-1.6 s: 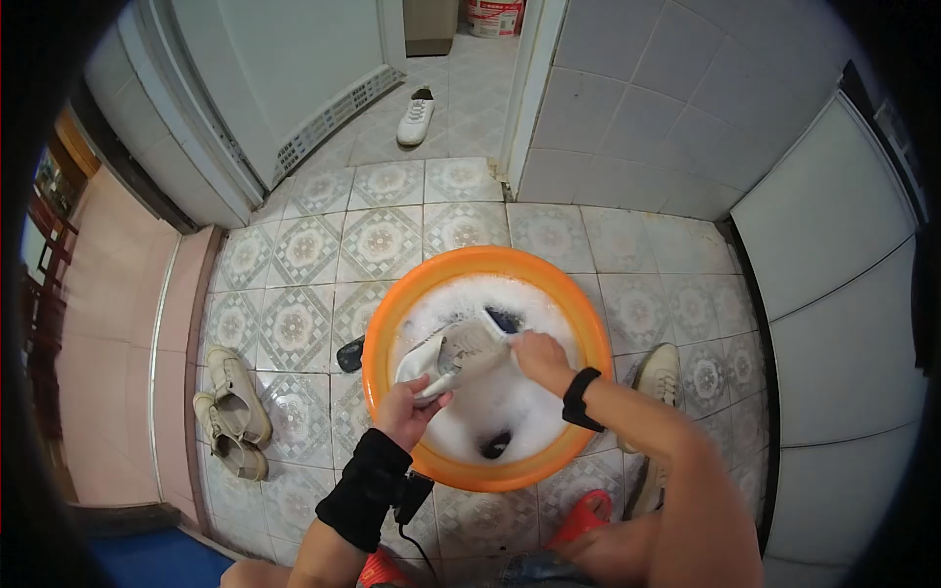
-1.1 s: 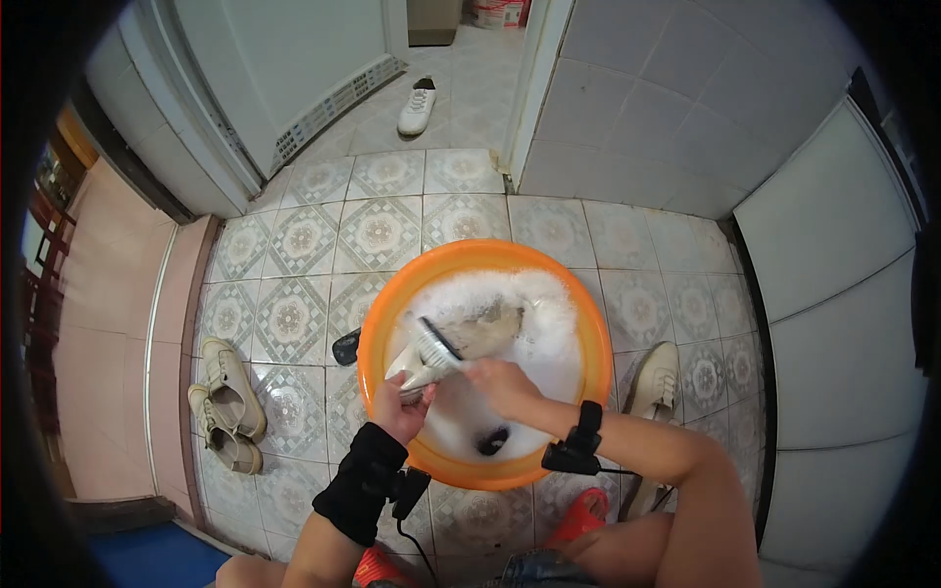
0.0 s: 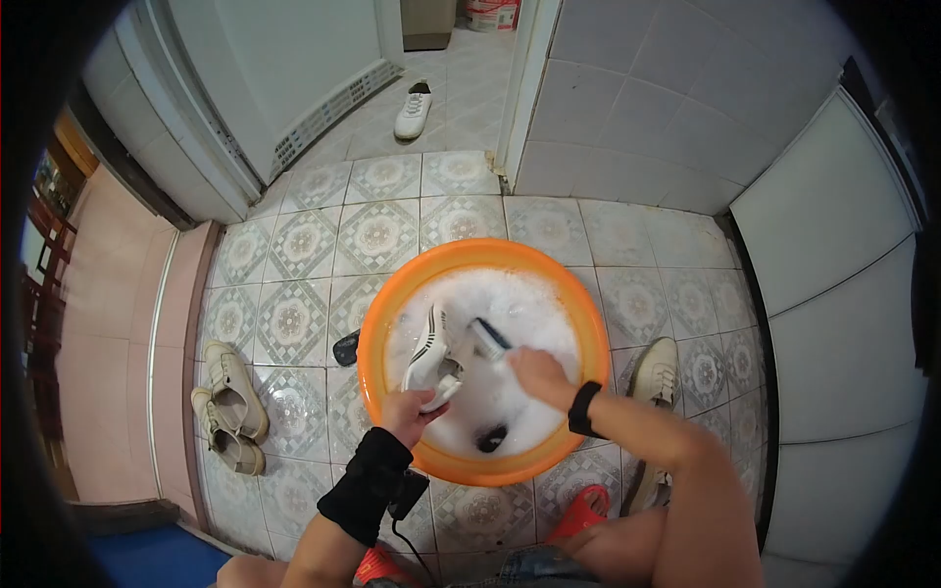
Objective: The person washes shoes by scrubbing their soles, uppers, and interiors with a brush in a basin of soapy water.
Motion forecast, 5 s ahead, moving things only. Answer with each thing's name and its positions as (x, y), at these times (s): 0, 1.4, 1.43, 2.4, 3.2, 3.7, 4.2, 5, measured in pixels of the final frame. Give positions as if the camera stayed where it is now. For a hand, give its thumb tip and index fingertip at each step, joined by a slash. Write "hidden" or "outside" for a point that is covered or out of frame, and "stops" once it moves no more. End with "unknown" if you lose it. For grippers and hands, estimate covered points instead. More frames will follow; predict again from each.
white sneaker with black stripes: (432, 357) (437, 336) (437, 335) (486, 306) (488, 304) (461, 338) (469, 344) (469, 113)
blue and white scrub brush: (493, 341) (476, 351) (477, 350) (543, 386) stops
left hand: (430, 390)/(430, 375) (414, 359)/(414, 347) (411, 357)/(412, 344) (493, 395)/(448, 320) (494, 395)/(465, 351) (455, 383)/(481, 364) (461, 377)/(472, 348) (456, 224)/(424, 223)
right hand: (505, 358)/(517, 367) (502, 364)/(515, 379) (504, 362)/(514, 378) (503, 314)/(480, 304) (504, 308)/(464, 294) (499, 316)/(487, 342) (508, 343)/(498, 344) (530, 377)/(531, 377)

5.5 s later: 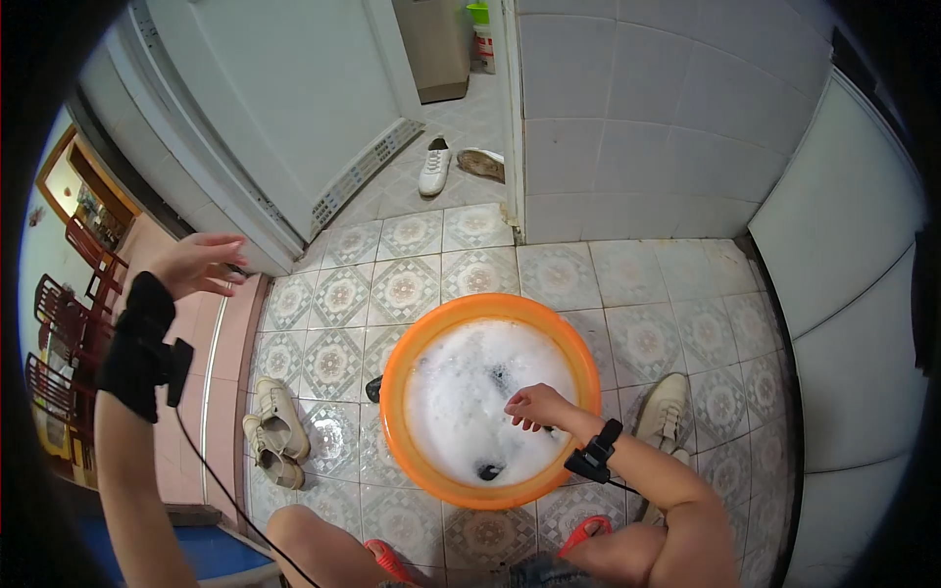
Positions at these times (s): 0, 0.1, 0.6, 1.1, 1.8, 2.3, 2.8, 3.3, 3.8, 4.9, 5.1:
blue and white scrub brush: (524, 425) (524, 425) (524, 425) hidden hidden hidden (483, 369) (464, 376) (464, 370) (473, 352) (438, 387)
beige lace-up sneaker: (281, 417) (281, 417) (281, 417) (251, 401) (381, 356) (468, 381) (459, 375) (470, 381) (469, 393) (458, 380) (454, 383)
left hand: (241, 247)/(246, 242) (207, 249)/(213, 247) (275, 375)/(270, 373) (308, 443)/(296, 432) (362, 409)/(363, 384) (466, 439)/(462, 430) (462, 383)/(468, 390) (468, 389)/(474, 390) (469, 398)/(476, 394) (445, 377)/(465, 377) (439, 378)/(459, 378)
right hand: (507, 412)/(511, 412) (509, 409)/(513, 410) (539, 434)/(542, 423) (527, 422)/(530, 405) (522, 427)/(527, 424) (551, 405)/(557, 403) (499, 405)/(501, 379) (481, 392)/(486, 378) (487, 397)/(491, 379) (489, 380)/(484, 352) (471, 412)/(463, 386)

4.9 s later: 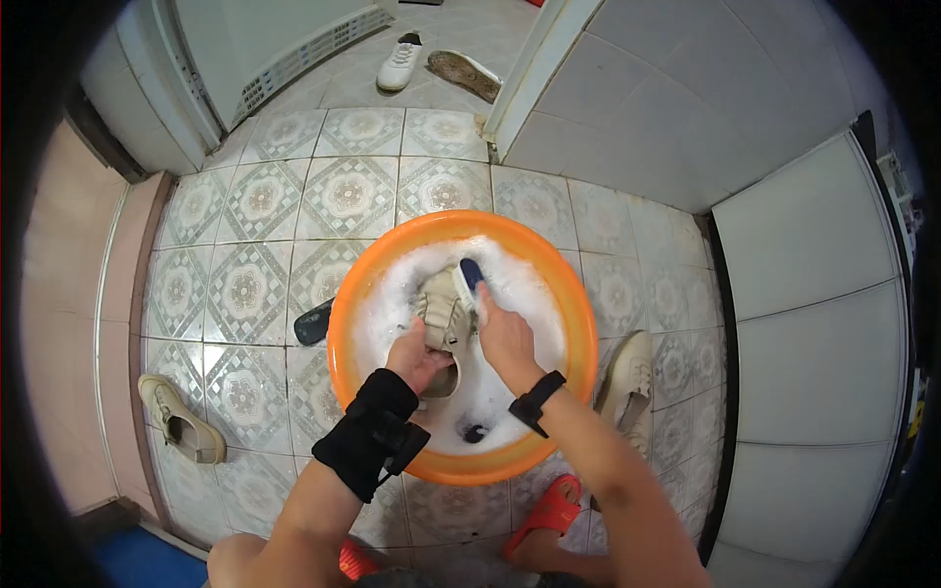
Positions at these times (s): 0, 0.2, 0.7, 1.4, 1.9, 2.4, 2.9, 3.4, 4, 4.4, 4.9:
blue and white scrub brush: (473, 287) (432, 335) (457, 297) (448, 303) (462, 297) (446, 313) (478, 288) (483, 287) (493, 289) (494, 308) (514, 318)
beige lace-up sneaker: (444, 323) (441, 328) (440, 329) (439, 330) (437, 314) (421, 323) (420, 327) (414, 326) (411, 325) (412, 343) (440, 343)
left hand: (415, 315)/(438, 316) (405, 316)/(431, 317) (410, 312)/(436, 316) (421, 312)/(444, 317) (446, 330)/(437, 345) (460, 339)/(444, 350) (460, 339)/(444, 353) (455, 340)/(440, 351) (458, 349)/(448, 346) (460, 348)/(444, 354) (408, 374)/(393, 363)
right hand: (482, 324)/(477, 287) (466, 368)/(454, 332) (470, 346)/(466, 308) (469, 341)/(465, 304) (487, 337)/(480, 301) (483, 342)/(472, 307) (498, 330)/(489, 294) (499, 330)/(492, 300) (511, 332)/(502, 299) (514, 333)/(512, 310) (525, 331)/(521, 319)

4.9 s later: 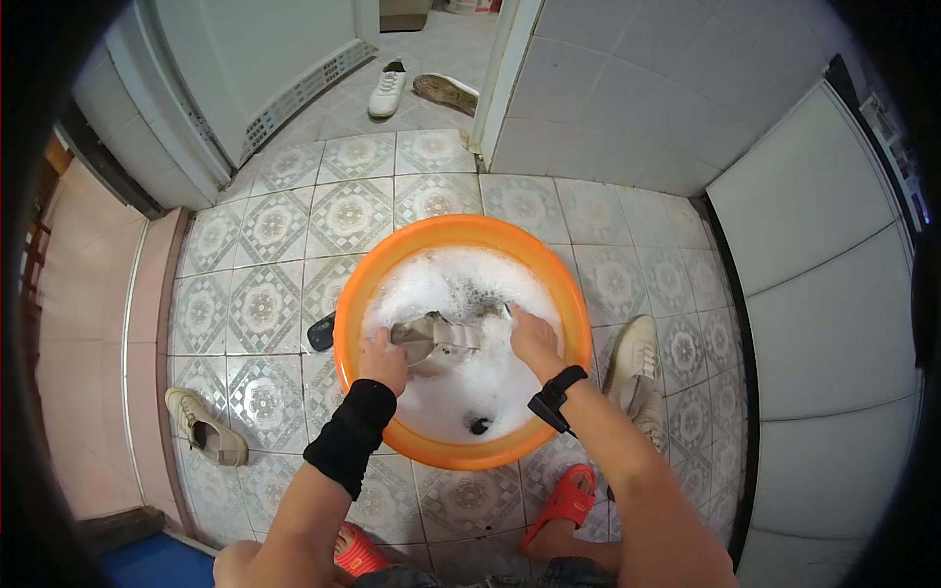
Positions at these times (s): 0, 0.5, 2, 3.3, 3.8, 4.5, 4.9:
blue and white scrub brush: (507, 310) (505, 305) (468, 319) (506, 325) stops
beige lace-up sneaker: (438, 338) (437, 347) (443, 368) (440, 363) (442, 373) (449, 384) (447, 386)
left hand: (410, 369)/(396, 360) (416, 365)/(394, 347) (424, 392)/(416, 365) (406, 382)/(404, 369) (408, 395)/(412, 379) (418, 411)/(414, 388) (424, 417)/(422, 400)
right hand: (516, 319)/(512, 309) (510, 322)/(514, 306) (474, 357)/(473, 305) (639, 580)/(645, 581) outside outside (674, 560)/(676, 557)

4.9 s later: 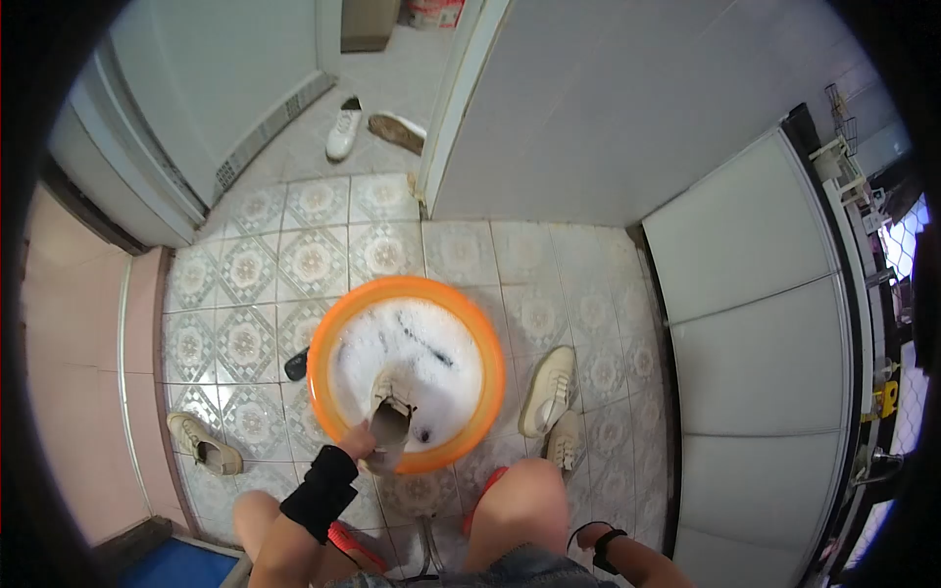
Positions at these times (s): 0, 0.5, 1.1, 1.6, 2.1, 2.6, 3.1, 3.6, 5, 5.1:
beige lace-up sneaker: (391, 415) (401, 423) (380, 425) (379, 455) (398, 435) (400, 446) (416, 460) (451, 454) (387, 421) (384, 419)
orange plastic basin: (406, 373) (406, 373) (406, 373) (406, 373) (405, 370) (402, 391) (406, 412) stops
left hand: (376, 438)/(375, 424) (383, 433)/(387, 437) (375, 456)/(376, 432) (365, 461)/(381, 456) (383, 451)/(388, 439) (388, 460)/(389, 446) (401, 468)/(404, 459) (409, 473)/(389, 458) unknown
right hand: (582, 549)/(585, 547) (617, 503)/(621, 503) (525, 462)/(527, 441) (437, 457)/(441, 454) (448, 443)/(445, 440) (427, 472)/(423, 472) (450, 458)/(438, 468) (466, 451)/(444, 435) (441, 413)/(442, 410) (453, 422)/(454, 421)

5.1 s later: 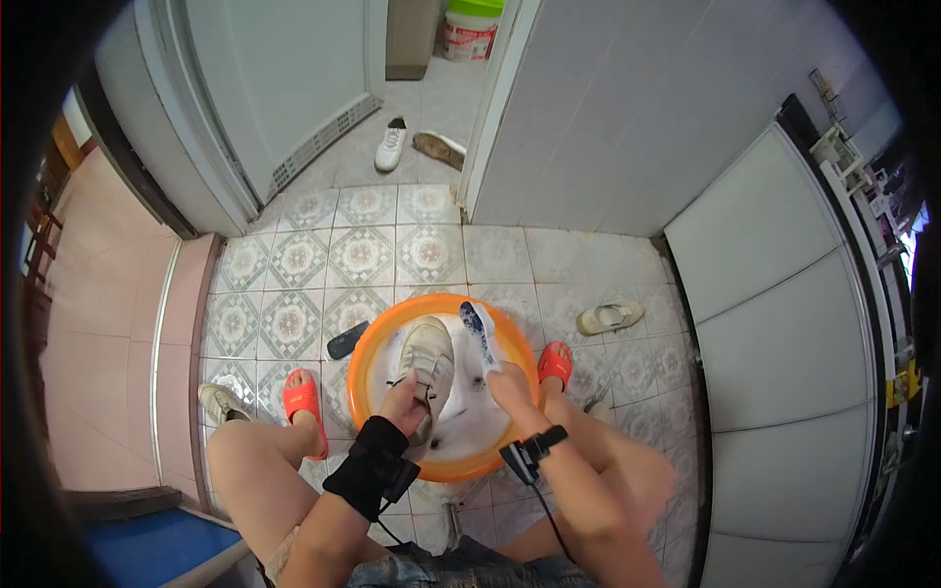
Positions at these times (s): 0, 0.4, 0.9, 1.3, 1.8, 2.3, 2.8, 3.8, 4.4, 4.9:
blue and white scrub brush: (478, 331) (465, 342) (467, 329) (428, 360) (470, 320) (457, 330) (469, 320) (470, 326) (483, 321) (449, 332)
beige lace-up sneaker: (423, 375) (429, 356) (422, 357) (431, 339) (453, 312) (409, 300) (410, 307) (462, 330) (461, 329) (469, 332)
left hand: (413, 369)/(429, 366) (419, 346)/(441, 343) (408, 345)/(434, 344) (402, 323)/(430, 320) (414, 317)/(445, 314) (436, 323)/(448, 314) (440, 330)/(454, 315) (422, 320)/(457, 320) stops
right hand: (490, 376)/(491, 378) (485, 411)/(487, 403) (472, 378)/(476, 335) (466, 389)/(463, 345) (482, 367)/(494, 324) (486, 377)/(490, 334) (495, 367)/(506, 322) (491, 380)/(486, 337) (490, 378)/(492, 339) (475, 385)/(476, 346)

